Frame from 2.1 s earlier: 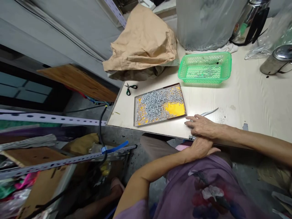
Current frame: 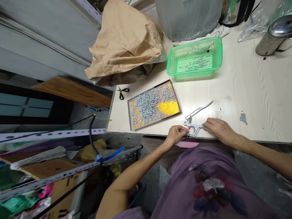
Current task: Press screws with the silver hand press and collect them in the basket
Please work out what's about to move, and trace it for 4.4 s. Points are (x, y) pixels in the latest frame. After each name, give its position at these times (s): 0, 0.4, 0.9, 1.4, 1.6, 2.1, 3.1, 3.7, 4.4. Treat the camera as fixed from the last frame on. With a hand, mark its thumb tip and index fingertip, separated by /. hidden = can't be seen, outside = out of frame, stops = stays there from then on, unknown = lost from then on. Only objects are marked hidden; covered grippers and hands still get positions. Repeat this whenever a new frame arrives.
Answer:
silver hand press: (195, 123) (195, 123) (194, 123) (201, 122) (205, 122) (204, 124) (196, 117) (192, 119) (192, 123)
left hand: (189, 130)/(187, 133) (189, 130)/(188, 133) (188, 130)/(187, 134) (201, 126)/(205, 115) (204, 127)/(206, 113) (206, 126)/(204, 127) (218, 143)/(214, 129) (217, 145)/(215, 131) (165, 103)/(166, 104)
right hand: (204, 127)/(204, 129) (203, 131)/(200, 110) (204, 124)/(197, 112) (205, 126)/(200, 110) (209, 125)/(209, 115) (211, 125)/(213, 130) (191, 125)/(191, 126) (182, 132)/(185, 133) (195, 72)/(191, 74)

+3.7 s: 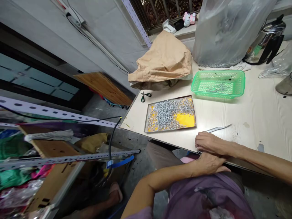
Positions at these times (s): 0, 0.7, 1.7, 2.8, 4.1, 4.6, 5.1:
silver hand press: (208, 136) (212, 141) (210, 142) (211, 142) (222, 144) (222, 143) (206, 140)
left hand: (228, 171)/(228, 155) (182, 114)/(182, 116) (204, 145)/(199, 147) (201, 147)/(199, 149) (220, 148)/(218, 144) (219, 146)/(219, 140) (228, 167)/(230, 154)
right hand: (196, 147)/(198, 149) (223, 97)/(217, 98) (217, 148)/(217, 150) (217, 149)/(216, 126) (226, 148)/(226, 144) (225, 147)/(224, 141) (223, 127)/(223, 128)

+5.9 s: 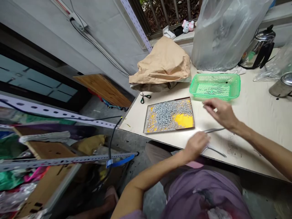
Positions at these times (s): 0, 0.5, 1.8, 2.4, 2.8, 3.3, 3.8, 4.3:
silver hand press: (208, 141) (204, 142) (204, 141) (205, 141) (205, 141) (205, 141) (205, 142) (214, 143)
left hand: (207, 142)/(210, 139) (184, 117)/(185, 118) (193, 144)/(191, 144) (200, 148)/(194, 150) (200, 150)/(195, 150) (201, 150)/(195, 149) (196, 141)/(194, 141) (212, 149)/(216, 134)
right hand: (204, 106)/(200, 104) (214, 114)/(210, 113) (214, 149)/(211, 148) (215, 149)/(212, 150) (213, 150)/(210, 141) (213, 147)/(210, 132) (215, 147)/(210, 134) (217, 150)/(217, 134)

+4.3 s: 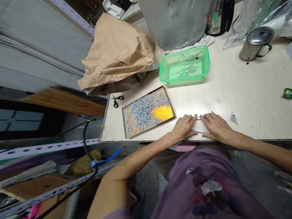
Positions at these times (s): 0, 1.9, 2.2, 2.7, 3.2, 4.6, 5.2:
silver hand press: (196, 126) (187, 121) (185, 127) (185, 127) (186, 125) (186, 127) (197, 124)
small metal screw: hidden hidden hidden hidden (177, 121) (181, 133) hidden
left hand: (196, 131)/(197, 116) (209, 139)/(208, 128) (177, 119)/(179, 119) (166, 106)/(166, 108) (176, 121)/(176, 123) (180, 134)/(179, 138) (197, 129)/(197, 116)

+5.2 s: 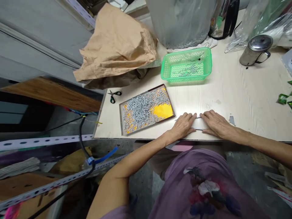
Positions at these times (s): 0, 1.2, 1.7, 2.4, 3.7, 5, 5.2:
silver hand press: (196, 123) (183, 126) (182, 124) (180, 127) (185, 127) (197, 127) (198, 126)
left hand: (196, 129)/(197, 116) (198, 137)/(204, 132) (191, 140)/(194, 137) (163, 106)/(164, 107) (178, 133)/(178, 136) (198, 131)/(197, 119) (200, 130)/(196, 124)
right hand: (201, 128)/(198, 117) (188, 118)/(187, 118) (171, 118)/(172, 121) (187, 113)/(185, 113) (191, 132)/(190, 122) (200, 131)/(200, 119) (199, 129)/(201, 124)

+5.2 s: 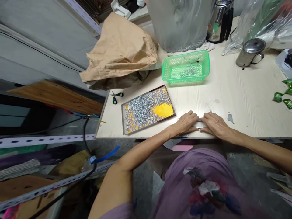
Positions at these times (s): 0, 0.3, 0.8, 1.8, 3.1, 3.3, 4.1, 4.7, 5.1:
silver hand press: (198, 124) (196, 124) (186, 124) (182, 125) (186, 125) (186, 124) stops
left hand: (200, 129)/(196, 123) (200, 126)/(194, 126) (203, 137)/(204, 127) (163, 105)/(163, 106) (181, 131)/(179, 134) (181, 132)/(179, 134) (183, 127)/(180, 131) (180, 131)/(179, 135) (182, 133)/(179, 136)
right hand: (199, 128)/(201, 123) (197, 124)/(200, 126) (202, 112)/(202, 113) (175, 97)/(175, 99) (192, 129)/(194, 131) (193, 128)/(194, 131) (195, 123)/(193, 127) (196, 124)/(194, 128) (194, 125)/(193, 127)

